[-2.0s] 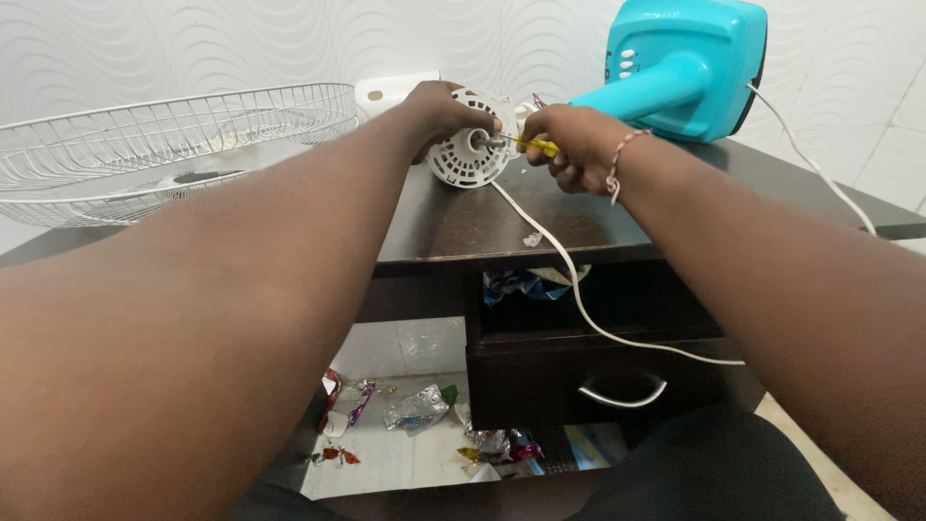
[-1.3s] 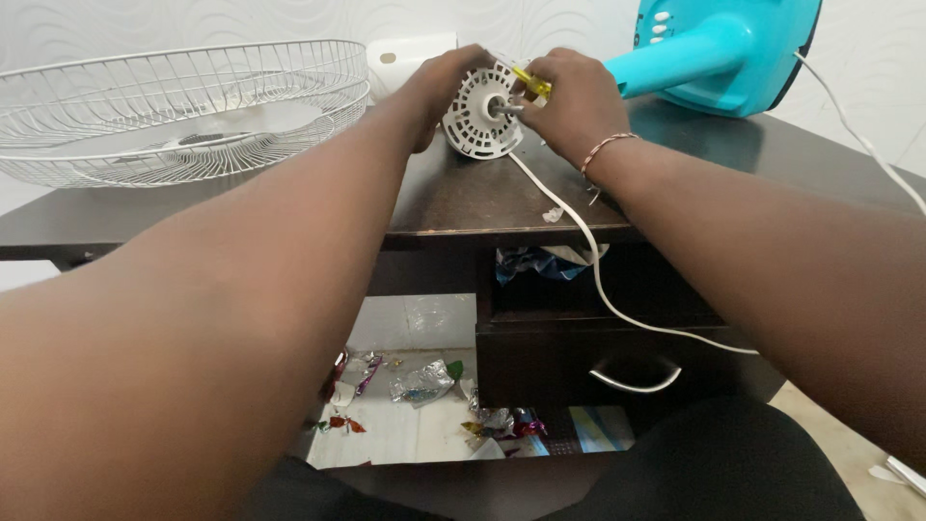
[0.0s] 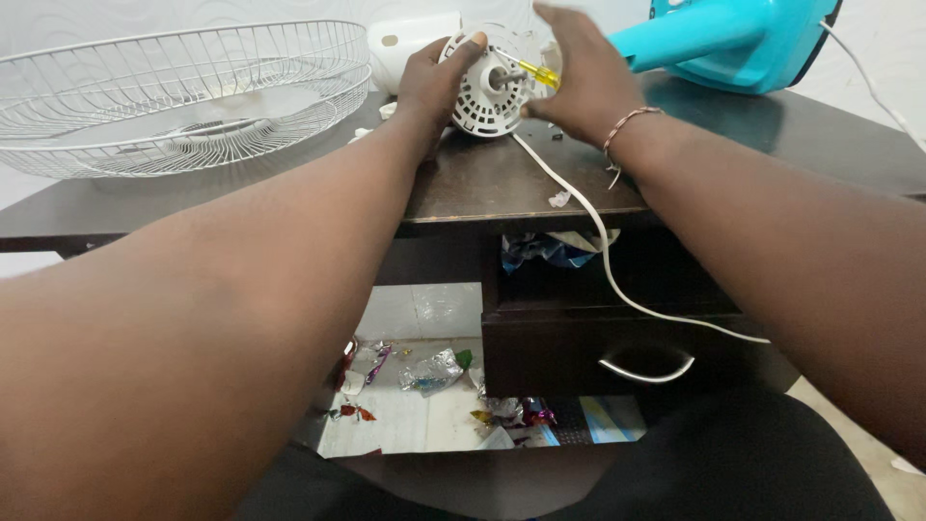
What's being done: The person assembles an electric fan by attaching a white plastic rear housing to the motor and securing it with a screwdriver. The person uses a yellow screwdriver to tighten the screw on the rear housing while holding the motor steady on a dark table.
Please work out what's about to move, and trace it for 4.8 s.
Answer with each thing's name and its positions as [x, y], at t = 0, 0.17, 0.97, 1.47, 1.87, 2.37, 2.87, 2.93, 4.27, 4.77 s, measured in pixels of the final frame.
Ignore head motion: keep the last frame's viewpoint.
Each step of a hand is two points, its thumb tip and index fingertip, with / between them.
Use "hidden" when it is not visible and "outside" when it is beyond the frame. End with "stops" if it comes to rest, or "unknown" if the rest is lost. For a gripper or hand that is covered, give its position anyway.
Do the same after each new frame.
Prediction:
yellow screwdriver: [540, 74] [575, 37] [526, 77] [533, 72] [530, 66] [534, 69] [553, 46] [564, 35] [576, 28] [586, 59]
fan motor with white slotted housing: [489, 88] [488, 81] [485, 70] [489, 69] [486, 60] [487, 62] [480, 58] [480, 58] [484, 57] [487, 62]
left hand: [477, 42]/[482, 50] [475, 39]/[480, 54] [462, 27]/[471, 47] [430, 30]/[462, 42] [491, 107]/[468, 38] [504, 109]/[470, 41] [504, 113]/[465, 42] stops
right hand: [531, 91]/[544, 16] [553, 52]/[568, 26] [502, 135]/[528, 11] [502, 144]/[529, 14] [499, 127]/[533, 16] [498, 142]/[544, 15] [526, 73]/[546, 44] [531, 60]/[548, 47] [548, 40]/[553, 33] [548, 24]/[548, 35]

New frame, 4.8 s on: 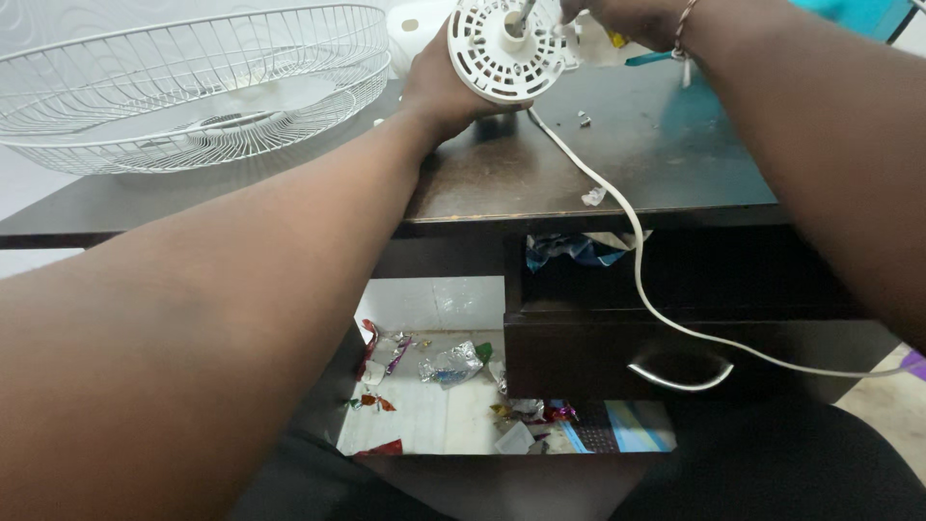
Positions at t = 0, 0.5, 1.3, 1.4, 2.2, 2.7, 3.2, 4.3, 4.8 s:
yellow screwdriver: [616, 38] [610, 42] hidden hidden [627, 143] stops
small metal screw: [584, 122] [584, 122] [584, 122] [584, 122] [584, 122] [580, 121] [556, 76] hidden hidden
right hand: outside/[574, 13] [537, 18]/[565, 18] outside/[643, 4] [638, 32]/[643, 39] [608, 102]/[592, 90] [598, 120]/[577, 110] [567, 77]/[573, 62] [543, 34]/[548, 22] [544, 35]/[554, 22]

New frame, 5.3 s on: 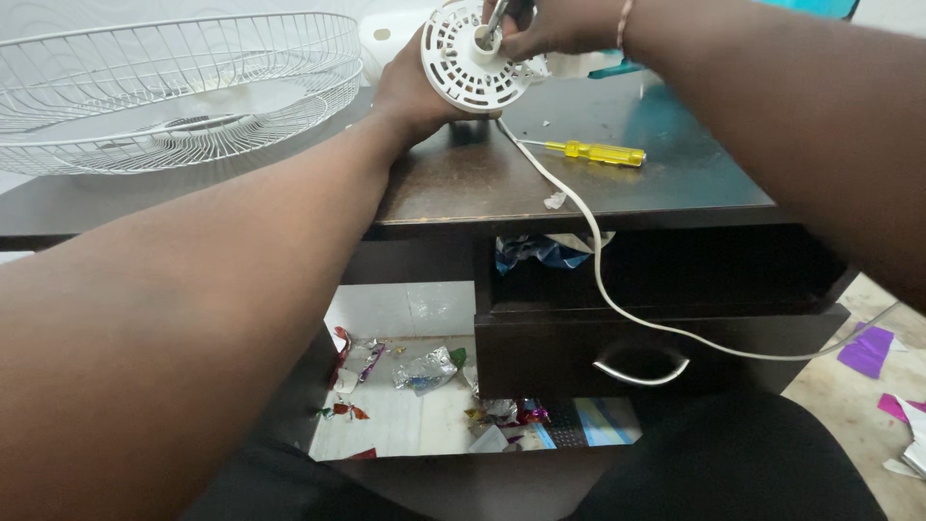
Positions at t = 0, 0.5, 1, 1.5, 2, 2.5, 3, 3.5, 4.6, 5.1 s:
yellow screwdriver: [592, 152] [592, 152] [592, 152] [592, 152] [592, 152] [592, 152] [587, 153] [600, 58] [569, 66] [552, 62]
right hand: [504, 54]/[511, 28] [514, 82]/[527, 18] [526, 110]/[519, 4] [528, 66]/[535, 12] [512, 56]/[516, 45] [524, 56]/[530, 28] [577, 143]/[584, 128] [583, 68]/[591, 44] [551, 64]/[565, 50] [544, 43]/[567, 32]

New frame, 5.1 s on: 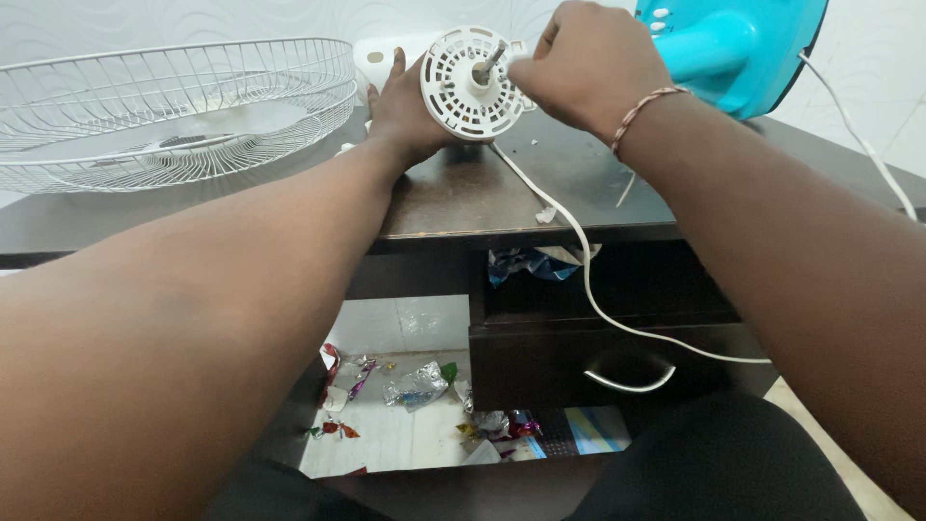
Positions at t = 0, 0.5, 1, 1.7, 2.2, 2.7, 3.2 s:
yellow screwdriver: [541, 88] [526, 84] [532, 80] [525, 82] [535, 86] [534, 113] [533, 124]
fan motor with white slotted housing: [475, 82] [477, 86] [478, 85] [478, 89] [479, 90] [479, 100] [479, 111]
left hand: [489, 138]/[448, 53] [487, 138]/[449, 55] [486, 136]/[452, 64] [485, 133]/[456, 61] [487, 135]/[458, 65] [483, 141]/[463, 76] [427, 110]/[453, 66]
right hand: [533, 70]/[554, 60] [539, 75]/[556, 92] [543, 78]/[566, 91] [535, 78]/[563, 78] [534, 94]/[553, 84] [533, 122]/[551, 121] [531, 131]/[546, 123]

